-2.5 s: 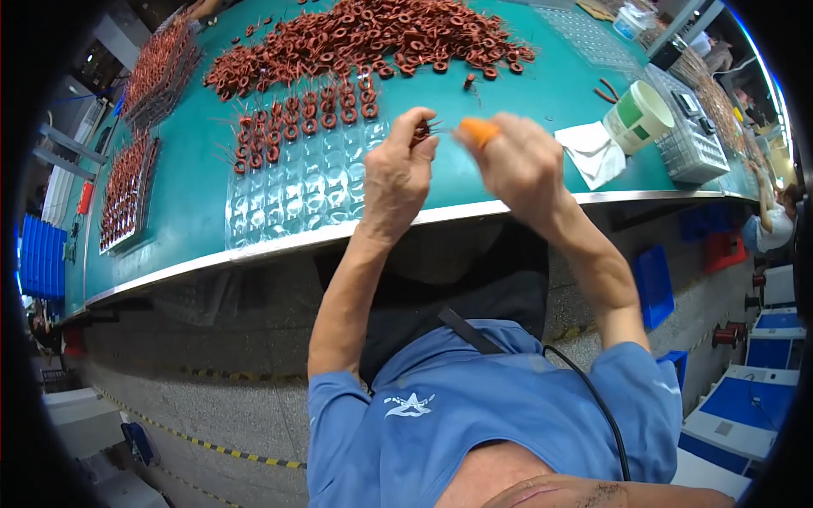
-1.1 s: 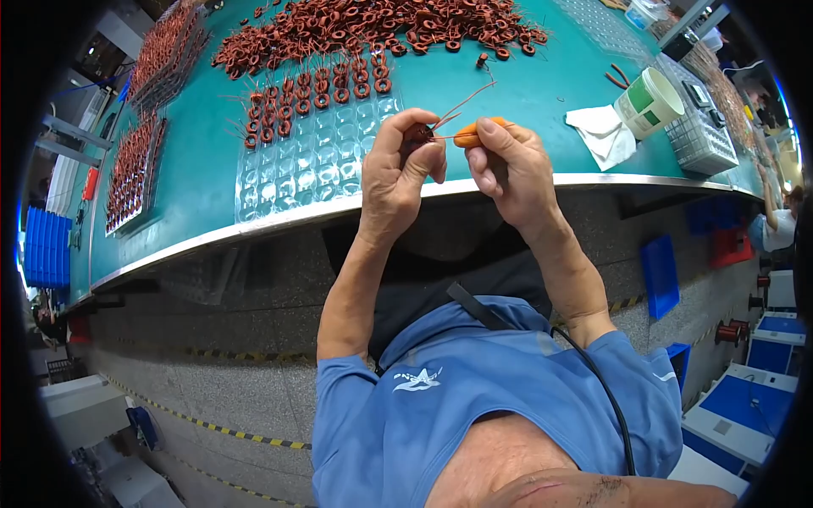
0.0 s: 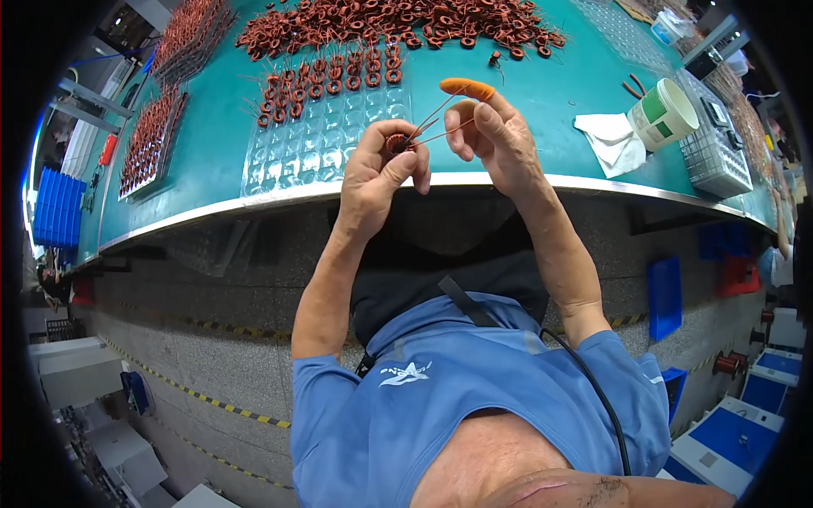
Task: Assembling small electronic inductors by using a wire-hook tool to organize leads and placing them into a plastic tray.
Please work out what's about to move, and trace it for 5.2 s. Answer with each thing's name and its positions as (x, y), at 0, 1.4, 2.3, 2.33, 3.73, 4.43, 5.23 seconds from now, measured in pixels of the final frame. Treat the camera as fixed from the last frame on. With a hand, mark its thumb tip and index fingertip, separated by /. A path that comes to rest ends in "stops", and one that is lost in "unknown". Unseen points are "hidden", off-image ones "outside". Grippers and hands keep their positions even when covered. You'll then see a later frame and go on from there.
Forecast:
copper-wound ring inductor: (400, 145) (421, 159) (418, 164) (420, 162) (442, 145) (432, 168) (434, 195)
left hand: (412, 152)/(414, 130) (434, 158)/(437, 147) (411, 154)/(436, 169) (406, 151)/(438, 174) (456, 154)/(449, 132) (446, 165)/(442, 146) (437, 189)/(447, 193)
right hand: (488, 105)/(450, 85) (480, 127)/(469, 135) (476, 131)/(466, 136) (475, 130)/(467, 137) (479, 119)/(479, 131) (439, 156)/(437, 158) (472, 139)/(446, 155)

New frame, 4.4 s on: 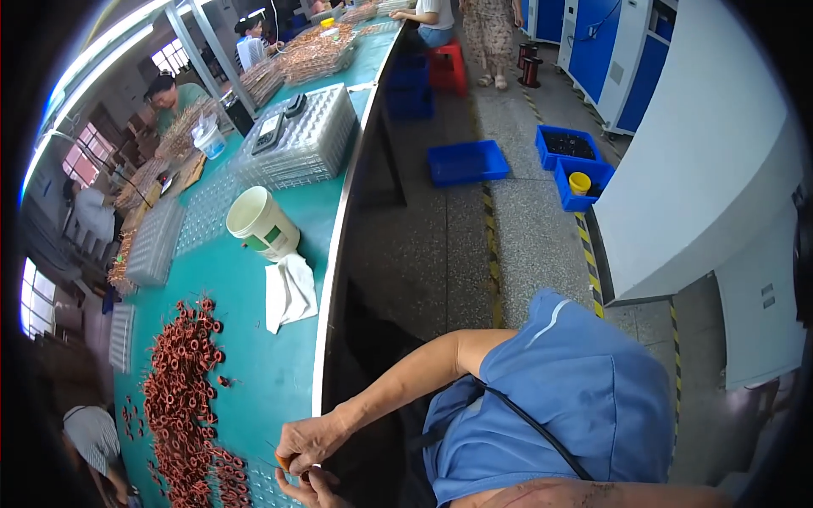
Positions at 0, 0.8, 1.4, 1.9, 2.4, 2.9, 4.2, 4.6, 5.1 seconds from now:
copper-wound ring inductor: (306, 476) (330, 472) (322, 484) outside outside stops
copper-wound ring inductor: (222, 381) (222, 381) (222, 381) (222, 381) (222, 381) (239, 387) (308, 452) (312, 462) (311, 476)
clear plastic tray with rows of inductors: (248, 485) (248, 485) (248, 485) (248, 485) outside outside outside stops
left hand: (304, 466)/(291, 462) (322, 476)/(327, 466) (325, 487)/(311, 487) outside (334, 504)/outside outside (298, 455)/(300, 441) (303, 456)/(307, 446) (306, 469)/(309, 459)
right hand: (297, 472)/(299, 470) (281, 457)/(296, 466) (292, 476)/(281, 466) outside (222, 466)/(206, 463) (225, 377)/(227, 376) (287, 435)/(288, 429) (306, 449)/(297, 442) (304, 465)/(298, 459)

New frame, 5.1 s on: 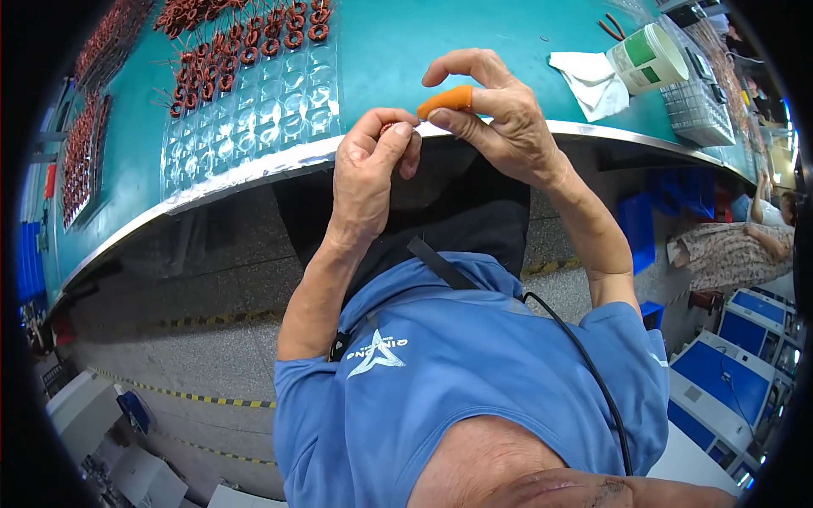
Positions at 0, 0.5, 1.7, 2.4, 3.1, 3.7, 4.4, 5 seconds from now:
copper-wound ring inductor: (391, 132) (369, 141) (361, 151) (384, 139) (395, 125) (402, 138) (361, 136) (329, 133)
left hand: (403, 122)/(418, 125) (364, 144)/(384, 109) (384, 155)/(379, 128) (391, 139)/(405, 128) (403, 122)/(397, 109) (399, 172)/(418, 137) (364, 133)/(370, 103) (334, 123)/(349, 114)
right hand: (431, 124)/(432, 111) (480, 67)/(443, 68) (498, 49)/(464, 62) (435, 130)/(437, 119) (437, 119)/(423, 131) (422, 124)/(417, 140) (390, 105)/(390, 122) (349, 107)/(358, 84)

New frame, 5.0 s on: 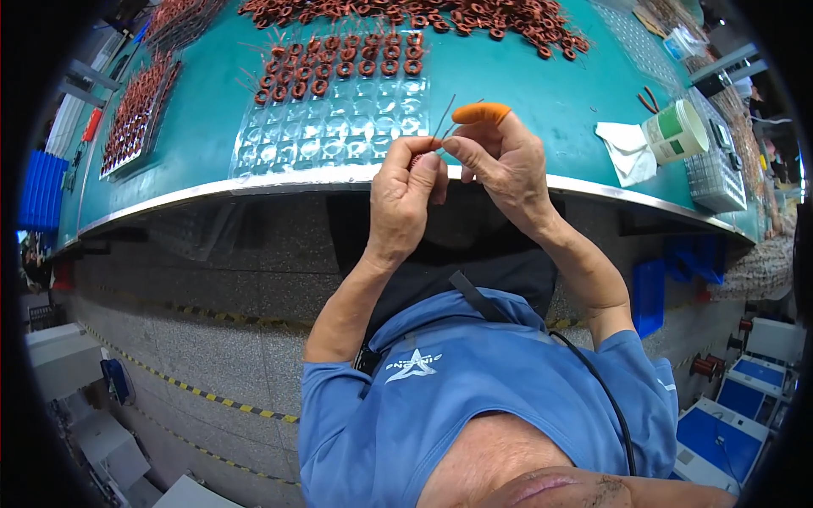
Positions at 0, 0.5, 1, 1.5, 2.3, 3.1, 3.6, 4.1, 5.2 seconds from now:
copper-wound ring inductor: (423, 160) (335, 70) (339, 82) stops
copper-wound ring inductor: hidden hidden hidden (456, 20) (480, 140) (467, 141) (446, 130) (472, 156) (495, 163)
left hand: (431, 153)/(442, 149) (372, 144)/(355, 128) (338, 196)/(310, 155) (341, 192)/(311, 158) (460, 126)/(469, 124) (487, 143)/(480, 115) (457, 136)/(449, 101) (475, 159)/(469, 132) (475, 168)/(472, 141)
right hand: (450, 143)/(455, 125) (346, 55)/(346, 51) (388, 20)/(401, 4) (471, 27)/(469, 24) (491, 109)/(472, 94) (514, 127)/(512, 124) (490, 133)/(469, 127) (515, 127)/(494, 142) (495, 143)/(485, 153)

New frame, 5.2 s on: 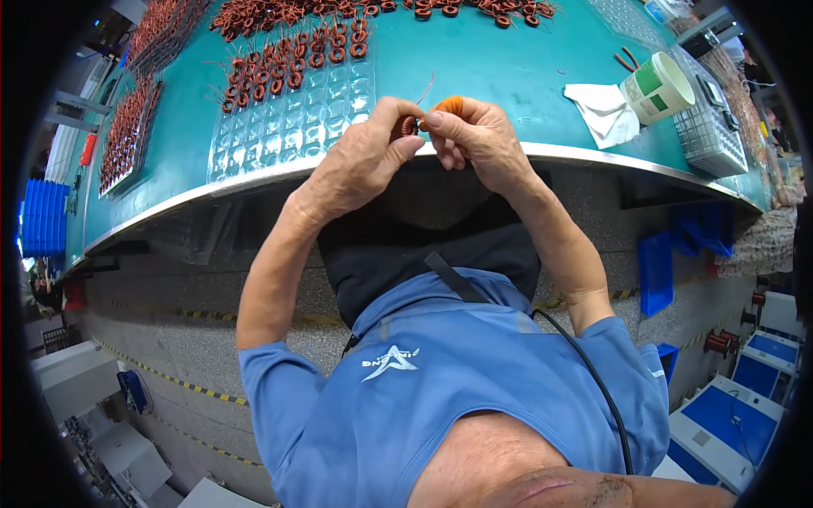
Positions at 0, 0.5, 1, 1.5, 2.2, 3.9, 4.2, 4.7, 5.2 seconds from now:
copper-wound ring inductor: (408, 127) (411, 129) (412, 131) (344, 128) (314, 73) stops
left hand: (418, 140)/(413, 114) (419, 147)/(415, 119) (422, 142)/(418, 120) (358, 135)/(353, 116) (330, 135)/(306, 103) (400, 101)/(419, 96) (398, 103)/(422, 107) (426, 130)/(423, 101) (418, 123)/(417, 103)
right hand: (433, 112)/(429, 125) (428, 117)/(432, 110) (434, 114)/(436, 109) (366, 105)/(373, 90) (320, 60)/(328, 47) (433, 105)/(439, 55) (429, 116)/(424, 75) (430, 114)/(428, 109) (431, 106)/(430, 102)

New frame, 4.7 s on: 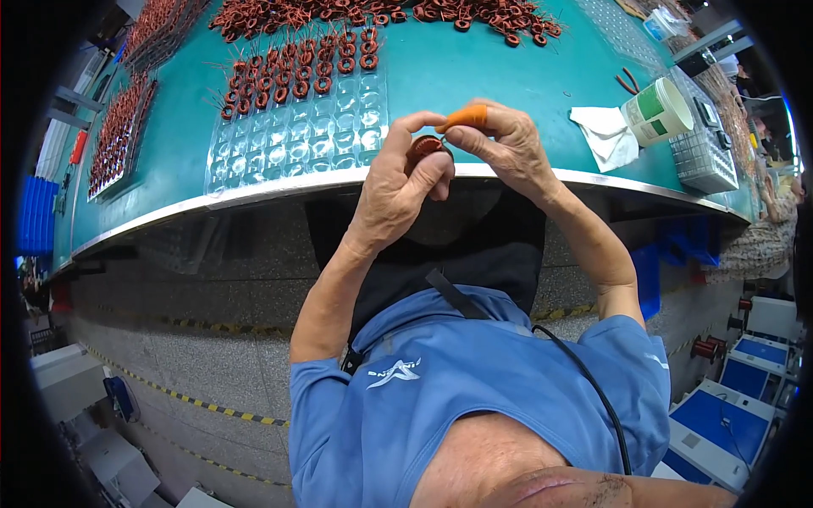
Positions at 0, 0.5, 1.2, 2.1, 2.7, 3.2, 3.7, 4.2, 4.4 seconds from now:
copper-wound ring inductor: (426, 150) (419, 143) (407, 141) (401, 155) (422, 167) (431, 190) (409, 162) (372, 149) (342, 64)
left hand: (445, 154)/(441, 123) (439, 147)/(438, 125) (423, 149)/(424, 125) (392, 142)/(419, 143) (434, 184)/(436, 150) (439, 212)/(440, 177) (409, 165)/(420, 151) (379, 149)/(383, 130) (330, 141)/(311, 117)
right hand: (449, 137)/(445, 131) (454, 130)/(452, 126) (433, 138)/(432, 140) (456, 120)/(445, 122) (457, 140)/(446, 162) (449, 166)/(447, 178) (455, 138)/(444, 149) (396, 128)/(394, 120) (355, 52)/(354, 47)

